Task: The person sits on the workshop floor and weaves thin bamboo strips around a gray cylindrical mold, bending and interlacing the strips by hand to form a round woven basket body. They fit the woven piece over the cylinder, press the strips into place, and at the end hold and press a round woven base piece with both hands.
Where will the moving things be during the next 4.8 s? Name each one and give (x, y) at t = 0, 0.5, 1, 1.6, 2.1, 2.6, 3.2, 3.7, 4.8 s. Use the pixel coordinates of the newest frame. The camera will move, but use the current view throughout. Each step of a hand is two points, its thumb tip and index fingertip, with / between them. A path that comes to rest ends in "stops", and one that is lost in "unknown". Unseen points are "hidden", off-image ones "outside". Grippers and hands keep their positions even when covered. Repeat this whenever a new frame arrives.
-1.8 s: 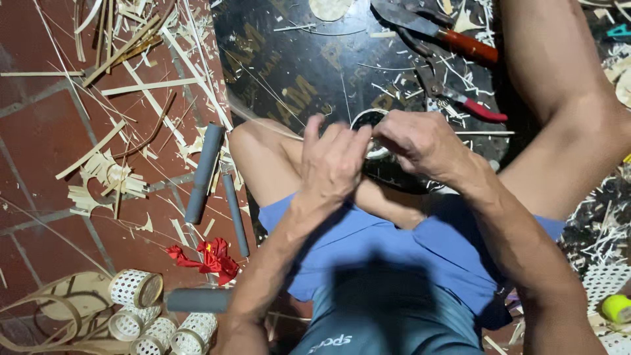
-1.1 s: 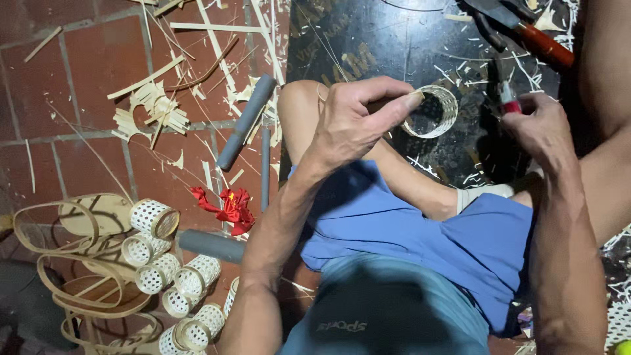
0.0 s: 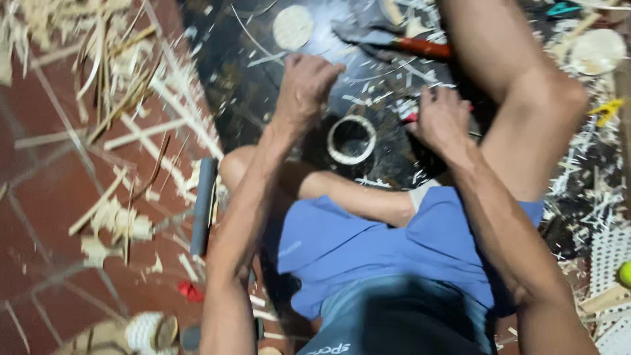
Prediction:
red-handled pruning shears: (414, 112) (405, 98) stops
knife with orange-red handle: (396, 41) (396, 41) (396, 41) (373, 31) (373, 14) stops
dark metal pliers: (375, 49) (375, 49) (375, 49) (375, 49) (353, 34) (372, 82) (368, 126) (356, 151) (402, 106)
curved flat bamboo strip: hidden hidden outside (276, 62) (301, 79) (290, 106) (288, 129) (297, 139) (304, 113)
left hand: (330, 84)/(342, 70) (367, 35)/(369, 11) (348, 15)/(355, 7) (275, 67)/(282, 57) (297, 85)/(305, 79) (298, 105)/(303, 91) (313, 126)/(311, 114) (315, 145)/(312, 140) (192, 128)/(200, 117)
right hand: (410, 128)/(426, 89) outside (503, 10)/outside (396, 42)/(401, 33) (363, 56)/(370, 17) (389, 112)/(386, 105) (383, 145)/(371, 131) (375, 181)/(371, 173) (401, 138)/(405, 125)

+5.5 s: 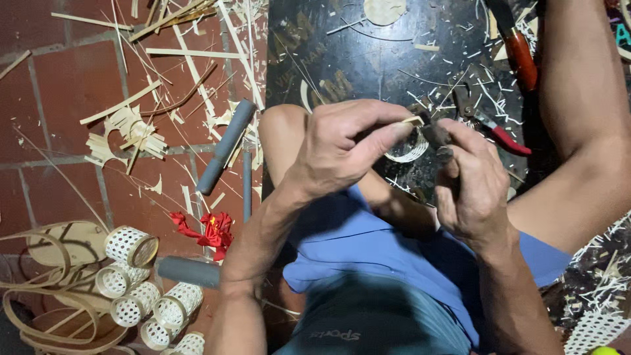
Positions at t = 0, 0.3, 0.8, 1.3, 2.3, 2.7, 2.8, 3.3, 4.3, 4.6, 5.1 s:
knife with orange-red handle: (516, 41) (516, 41) (516, 41) (516, 41) (516, 41) (516, 41) (516, 41) (516, 41) (483, 159) (463, 199) (458, 215)
dark metal pliers: (436, 140) (435, 150) (435, 151) (432, 165) (415, 163) (418, 162) (418, 162) (460, 99) (474, 33) stops
curved flat bamboo strip: (389, 121) (388, 125) (384, 132) (388, 140) (389, 146) (394, 142) (394, 142) (365, 122) (420, 137) (425, 171) (424, 189)
left hand: (402, 129)/(405, 117) (407, 135)/(409, 125) (407, 140)/(407, 129) (406, 149)/(403, 142) (392, 156)/(393, 139) (396, 153)/(390, 135) (397, 156)/(389, 137) (372, 135)/(371, 108) (410, 144)/(424, 124) (412, 175)/(431, 158) (414, 195)/(433, 178)
right hand: (449, 172)/(450, 153) (440, 176)/(447, 167) (441, 176)/(447, 162) (435, 188)/(437, 184) (422, 206)/(417, 191) (425, 185)/(428, 177) (426, 185)/(430, 177) (457, 112)/(460, 94) (490, 170)/(477, 115) (495, 222)/(442, 179) (484, 237)/(447, 186)

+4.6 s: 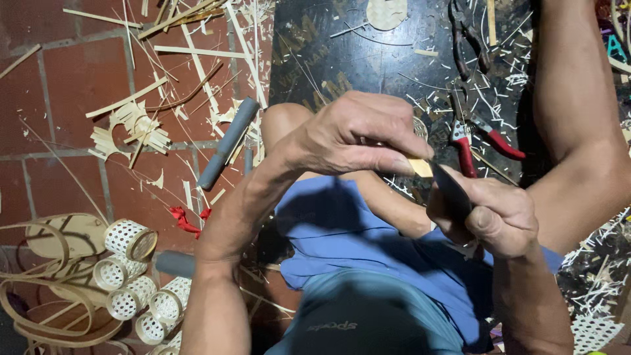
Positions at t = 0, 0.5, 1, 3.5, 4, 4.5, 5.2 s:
knife with orange-red handle: (454, 195) (449, 211) (474, 210) (516, 142) stops
curved flat bamboo strip: (418, 167) (417, 184) (436, 179) (386, 93) (421, 114) (438, 139) (458, 171)
left hand: (406, 171)/(424, 155) (407, 190)/(425, 174) (419, 179)/(434, 155) unknown
right hand: (483, 217)/(436, 178) (474, 233)/(440, 185) (481, 239)/(456, 172) (425, 114)/(423, 96) (480, 103)/(473, 122) (529, 131)/(517, 144) (554, 149)/(539, 154)

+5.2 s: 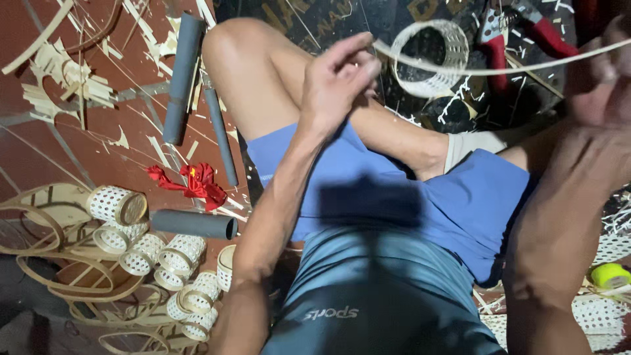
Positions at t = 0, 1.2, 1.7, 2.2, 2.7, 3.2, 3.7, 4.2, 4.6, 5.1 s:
curved flat bamboo strip: (493, 71) (428, 87) (428, 87) (429, 85) (434, 83) (428, 89) (425, 86) (437, 28) (436, 28) (430, 32)
left hand: (377, 65)/(375, 43) (410, 113)/(423, 98) (411, 112)/(424, 98) (412, 107)/(423, 93) (410, 85)/(409, 88) (400, 88)/(401, 89) (401, 100)/(394, 96) (404, 97)/(396, 93) stops
right hand: outside/(625, 26) (449, 119)/(437, 103) (448, 117)/(436, 101) (445, 117)/(439, 102) (443, 117)/(438, 103) (440, 121)/(438, 109) (442, 108)/(440, 97) (431, 94)/(426, 74) (427, 84)/(424, 64) (433, 100)/(431, 89)

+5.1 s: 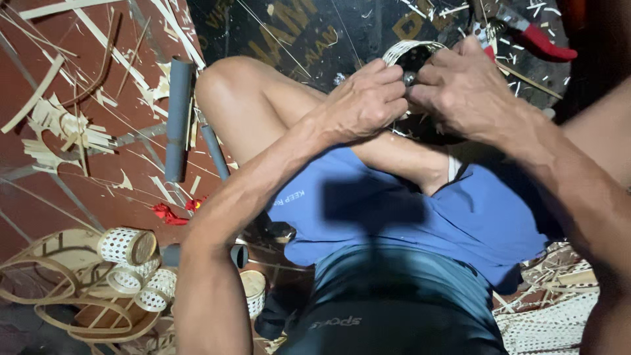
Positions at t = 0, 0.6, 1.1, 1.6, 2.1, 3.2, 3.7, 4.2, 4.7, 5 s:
woven bamboo basket body: (414, 67) (414, 76) (408, 83) (406, 83) (412, 79) (409, 81) stops
curved flat bamboo strip: (416, 46) (420, 52) (410, 62) (405, 63) (413, 51) (410, 57) (406, 74) (408, 80) stops
left hand: (400, 116)/(385, 113) (395, 122)/(390, 117) (393, 132)/(402, 122) (392, 128)/(409, 119) (395, 121)/(408, 112) (393, 121)/(410, 115) (393, 136)/(399, 124) (392, 134)/(399, 118) (397, 127)/(397, 119) (398, 133)/(391, 127)
right hand: (427, 110)/(424, 101) (439, 117)/(430, 108) (435, 130)/(416, 106) (432, 125)/(424, 113) (425, 91)/(437, 61) (428, 123)/(420, 108) (428, 127)/(422, 116) (431, 125)/(433, 114) (431, 119)/(436, 109) (425, 115)/(431, 105)

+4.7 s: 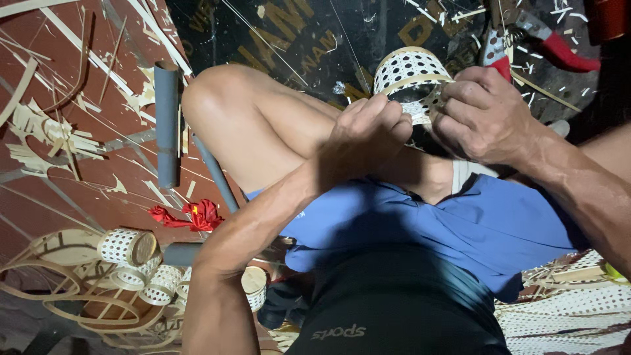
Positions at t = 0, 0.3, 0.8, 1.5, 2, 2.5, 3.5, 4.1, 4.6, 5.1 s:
woven bamboo basket body: (413, 84) (415, 84) (413, 86) (413, 87) (416, 86) (419, 92) (412, 65) (402, 42) (397, 52) (398, 50)
curved flat bamboo strip: (414, 79) (416, 80) (415, 74) (413, 70) (417, 70) (421, 73) (412, 26) outside (394, 6) (398, 10)
left hand: (402, 133)/(402, 125) (402, 139)/(395, 134) (401, 139)/(393, 136) (383, 131)/(391, 122) (375, 118)/(381, 116) (382, 129)/(387, 124) (388, 45)/(394, 18) (382, 21)/outside (363, 28)/(378, 7) (374, 26)/(371, 23)
right hand: (439, 123)/(445, 112) (433, 119)/(440, 110) (435, 124)/(437, 112) (434, 143)/(422, 130) (428, 138)/(420, 130) (432, 144)/(412, 128) (429, 47)/(444, 41) (419, 4)/outside (410, 19)/outside (412, 19)/(436, 18)

